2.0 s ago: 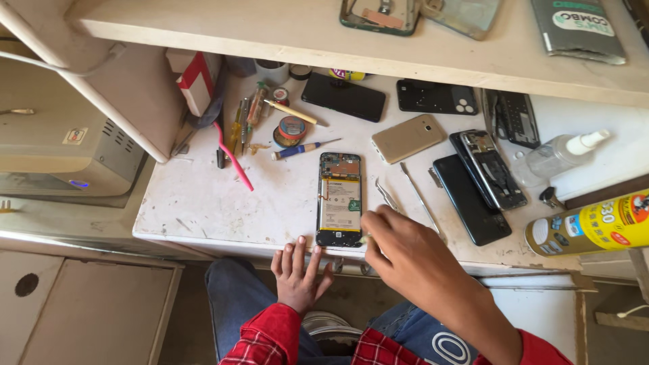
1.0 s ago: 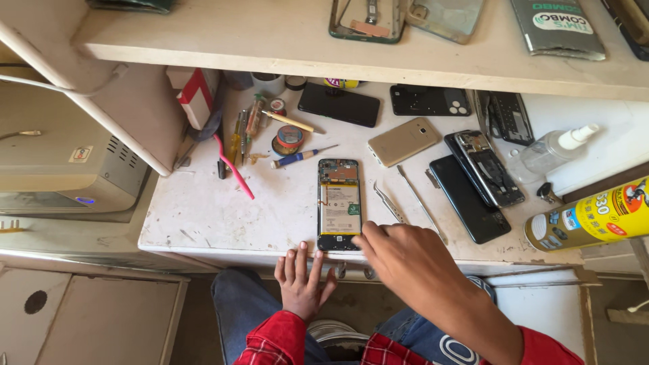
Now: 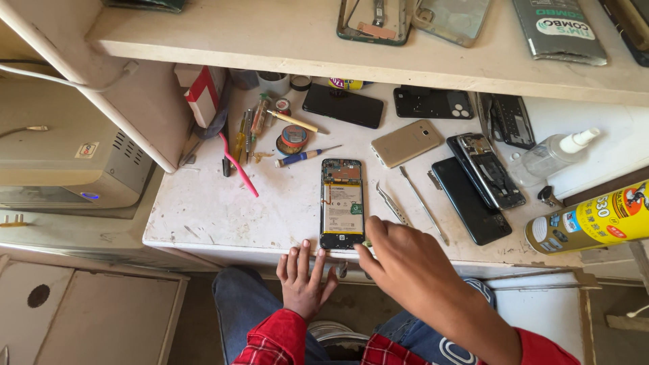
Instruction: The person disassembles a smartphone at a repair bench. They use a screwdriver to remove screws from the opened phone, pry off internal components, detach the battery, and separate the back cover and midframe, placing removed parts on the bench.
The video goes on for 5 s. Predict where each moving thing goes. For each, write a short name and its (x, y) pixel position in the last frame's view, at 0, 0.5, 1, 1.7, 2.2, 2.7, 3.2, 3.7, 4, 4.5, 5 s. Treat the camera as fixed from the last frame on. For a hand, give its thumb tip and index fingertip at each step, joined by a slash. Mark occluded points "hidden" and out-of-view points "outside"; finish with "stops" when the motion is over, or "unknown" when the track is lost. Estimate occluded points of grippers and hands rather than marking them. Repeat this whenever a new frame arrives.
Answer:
green precision screwdriver: (369, 243) (347, 249) (317, 274) (320, 270) (322, 267) (315, 240) (296, 239) (314, 245) (325, 249) (322, 262) (295, 263)
left hand: (332, 268)/(321, 248) (318, 277)/(306, 257) (300, 291)/(285, 272) (293, 300)/(276, 283) (304, 286)/(289, 267) (295, 271)/(281, 252) (290, 267)/(276, 248) (285, 275)/(270, 255) (294, 287)/(280, 268) (295, 294)/(281, 276) (280, 297)/(263, 280)
right hand: (363, 244)/(373, 230) (348, 244)/(359, 239) (318, 265)/(329, 263) (304, 285)/(311, 272) (327, 272)/(327, 251) (307, 248)/(315, 228) (298, 242)/(298, 222) (295, 241)/(308, 233) (329, 247)/(337, 238) (326, 263)/(334, 254) (295, 257)/(306, 259)

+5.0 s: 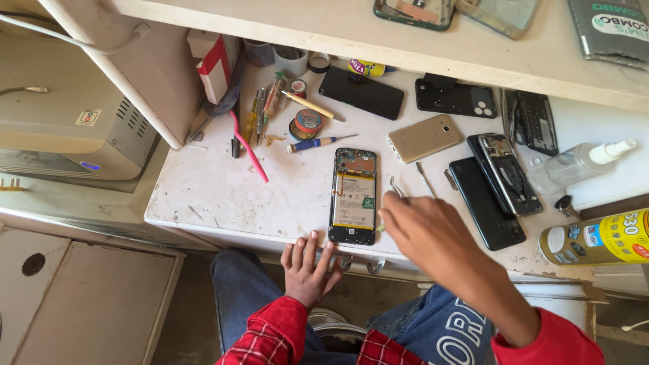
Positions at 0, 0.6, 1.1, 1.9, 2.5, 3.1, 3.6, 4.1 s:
green precision screwdriver: (383, 225) (361, 213) (333, 217) (287, 224) (261, 231) (229, 249) (210, 253) (187, 256)
left hand: (338, 261)/(331, 243) (322, 254)/(313, 235) (290, 260)/(280, 234) (266, 248)/(244, 191) (236, 257)/(213, 198) (216, 271)/(193, 210) (201, 276)/(178, 212) (189, 278)/(165, 214)
right hand: (386, 219)/(393, 222) (358, 219)/(360, 206) (324, 208)/(335, 202) (274, 224)/(291, 217) (246, 237)/(265, 225) (224, 253)/(234, 249) (200, 259)/(208, 248) (181, 264)/(186, 247)

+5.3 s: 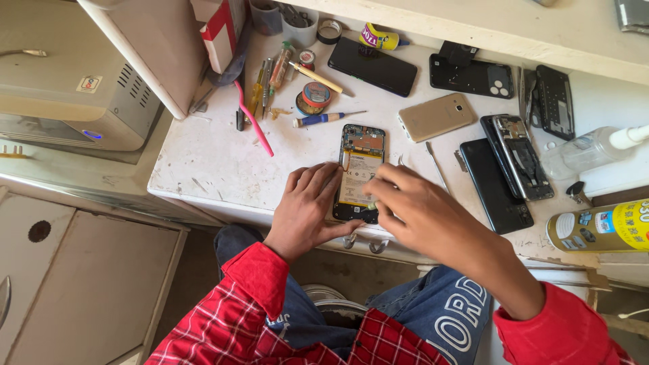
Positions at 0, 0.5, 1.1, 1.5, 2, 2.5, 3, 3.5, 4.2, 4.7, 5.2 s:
green precision screwdriver: (379, 205) (381, 209) (382, 214) (403, 213) (432, 211) (459, 186) (448, 197) (463, 209) stops
flat metal spudger: (440, 171) (440, 171) (440, 171) (440, 171) (440, 171) (440, 171) (440, 171) (449, 180) (441, 198) (432, 198) (396, 178)
left hand: (361, 224)/(337, 168) (356, 230)/(333, 174) (347, 233)/(349, 208) (352, 231)/(353, 208) (356, 227)/(357, 204) (363, 225)/(362, 204) (362, 226)/(362, 204) (364, 227)/(365, 205) (369, 232)/(370, 211) stops
right hand: (377, 209)/(373, 196) (377, 205)/(380, 193) (368, 209)/(379, 200) (375, 206)/(387, 197) (381, 208)/(388, 192) (415, 193)/(425, 186) (421, 210)/(428, 208) (451, 187)/(463, 180) (454, 210)/(454, 196) (444, 220)/(420, 202) (424, 192)/(405, 189)

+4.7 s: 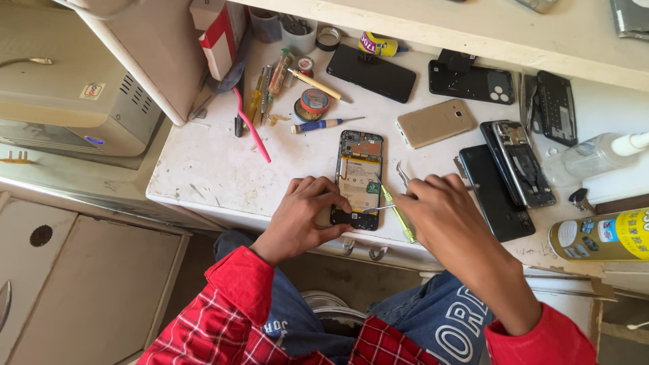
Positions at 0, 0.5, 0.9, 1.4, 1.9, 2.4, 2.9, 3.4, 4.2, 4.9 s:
flat metal spudger: (418, 199) (382, 176) (381, 163) (385, 162) (400, 134) (444, 146) (460, 163) (466, 164) (476, 154) (476, 154)
left hand: (347, 232)/(346, 210) (345, 232)/(344, 210) (344, 231)/(345, 209) (346, 228)/(346, 206) (350, 222)/(350, 200) (353, 218)/(353, 197) (355, 215)/(354, 193) (357, 212)/(355, 191) (357, 205)/(360, 179) (360, 204)/(366, 179)
right hand: (421, 218)/(397, 200) (400, 190)/(381, 187) (394, 182)/(370, 178) (401, 184)/(375, 177) (407, 153)/(386, 148) (439, 148)/(438, 137) (456, 166)/(459, 160) (455, 167)/(460, 159) (375, 208)/(383, 192) (378, 207)/(387, 186)

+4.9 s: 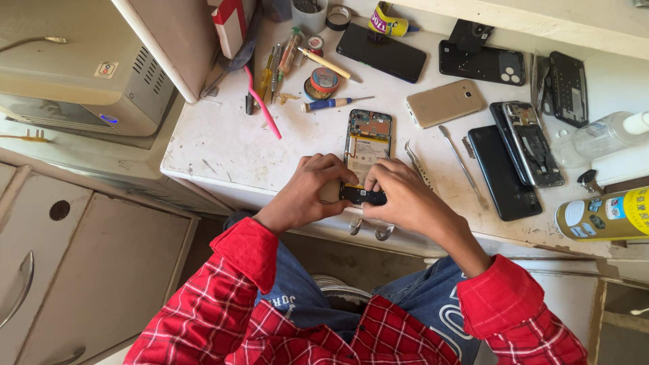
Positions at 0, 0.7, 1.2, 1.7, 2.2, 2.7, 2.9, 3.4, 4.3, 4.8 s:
green precision screwdriver: (382, 207) (382, 207) (382, 207) (382, 207) (382, 207) (382, 207) (382, 207) (382, 207) (382, 207) (429, 168)
left hand: (346, 208)/(352, 183) (346, 205)/(355, 182) (347, 202)/(354, 181) (348, 198)/(354, 180) (346, 196)/(353, 178) (349, 194)/(353, 174) (351, 194)/(353, 175) (351, 199)/(354, 179) (354, 202)/(353, 187) (353, 205)/(348, 189)
right hand: (364, 212)/(374, 189) (364, 206)/(375, 185) (365, 203)/(373, 181) (367, 199)/(374, 178) (366, 196)/(373, 177) (367, 196)/(374, 177) (369, 196)/(376, 178) (373, 199)/(381, 180) (406, 191)/(422, 174) (443, 179)/(447, 169)

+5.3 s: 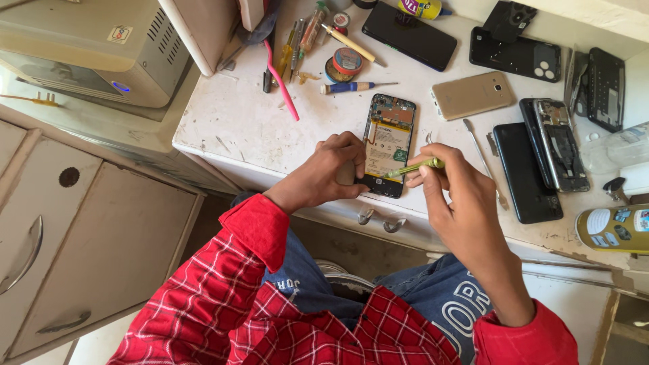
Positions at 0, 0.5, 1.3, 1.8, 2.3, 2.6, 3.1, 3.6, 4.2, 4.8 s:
green precision screwdriver: (413, 168) (400, 168) (381, 168) (372, 164) (361, 162) (354, 159) (344, 161) (345, 160) (342, 158) (386, 161)
left hand: (361, 194)/(356, 175) (359, 195)/(353, 177) (350, 195)/(344, 177) (345, 193)/(339, 174) (338, 193)/(333, 174) (333, 193)/(328, 173) (327, 193)/(323, 173) (323, 190)/(324, 168) (320, 189)/(323, 167) (318, 189)/(319, 167)
right hand: (422, 171)/(422, 152) (406, 171)/(405, 151) (389, 172)/(384, 151) (373, 164)/(382, 153) (355, 162)/(367, 151) (344, 159)/(357, 140) (344, 163)/(346, 152) (340, 150)/(353, 142) (347, 159)/(348, 145) (399, 183)/(399, 171)

